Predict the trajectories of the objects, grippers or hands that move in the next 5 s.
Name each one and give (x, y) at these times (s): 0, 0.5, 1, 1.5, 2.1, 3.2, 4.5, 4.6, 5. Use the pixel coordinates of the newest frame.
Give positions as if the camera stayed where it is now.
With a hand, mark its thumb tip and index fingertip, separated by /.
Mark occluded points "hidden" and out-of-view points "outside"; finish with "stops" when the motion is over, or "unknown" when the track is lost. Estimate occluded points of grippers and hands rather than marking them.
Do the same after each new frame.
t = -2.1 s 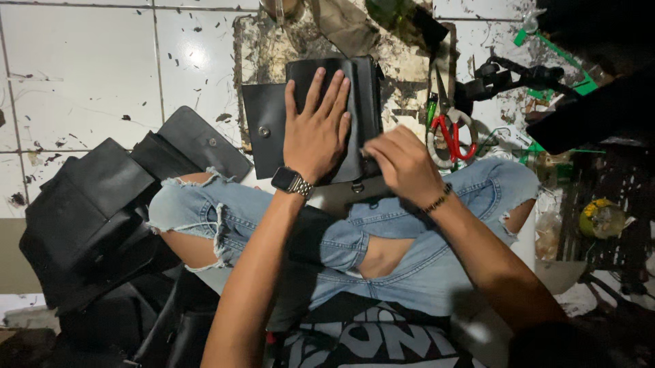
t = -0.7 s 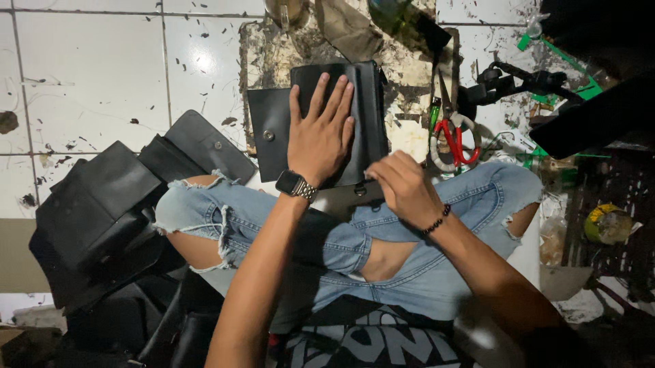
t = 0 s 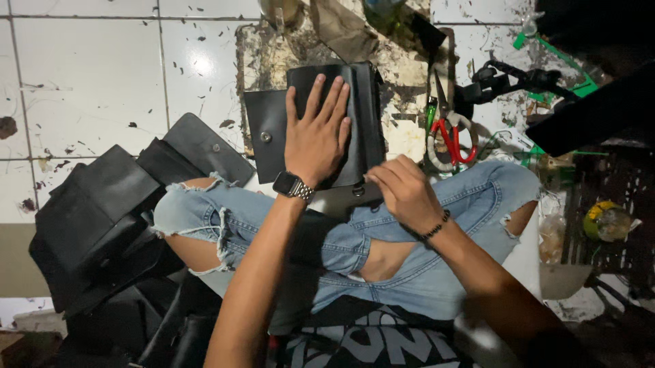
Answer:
small rubber eraser lump: (366, 177) hidden hidden hidden hidden (378, 151) (368, 156) (367, 148) (364, 125)
right hand: (369, 175)/(367, 172) (387, 186)/(380, 179) (364, 174)/(363, 173) (426, 179)/(415, 187) (371, 193)/(364, 167) (382, 154)/(376, 142) (379, 164)/(371, 161) (372, 116)/(367, 111) (370, 143)/(370, 145)

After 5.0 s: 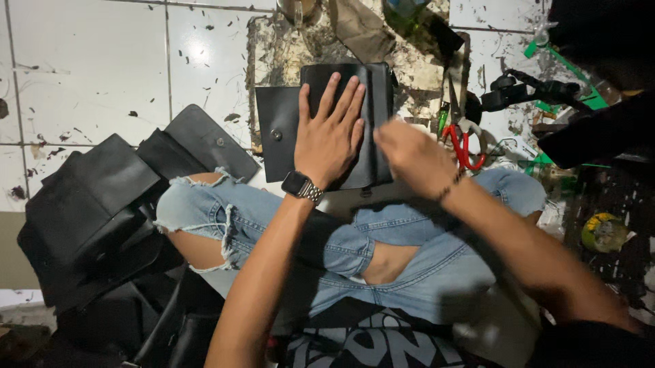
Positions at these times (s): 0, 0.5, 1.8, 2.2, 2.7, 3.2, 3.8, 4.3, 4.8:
small rubber eraser lump: (377, 127) (375, 94) (374, 82) (381, 173) hidden hidden hidden hidden hidden
right hand: (381, 146)/(382, 147) (375, 100)/(374, 98) (380, 90)/(380, 96) (390, 180)/(384, 177) (376, 150)/(375, 130) (372, 135)/(371, 116) (377, 170)/(375, 145) (372, 153)/(372, 123) (378, 190)/(377, 160)

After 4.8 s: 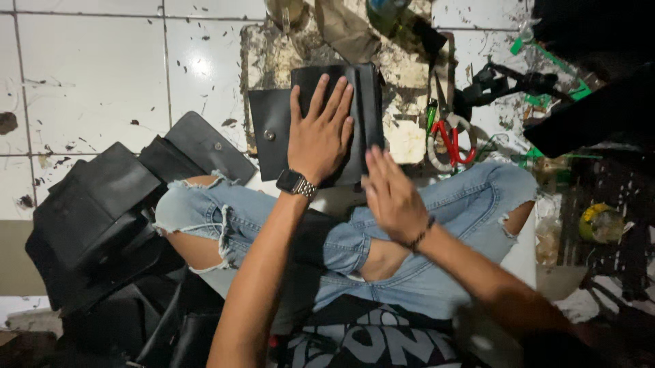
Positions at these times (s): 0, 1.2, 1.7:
right hand: (368, 185)/(365, 156) (374, 149)/(364, 114) (383, 190)/(365, 173)

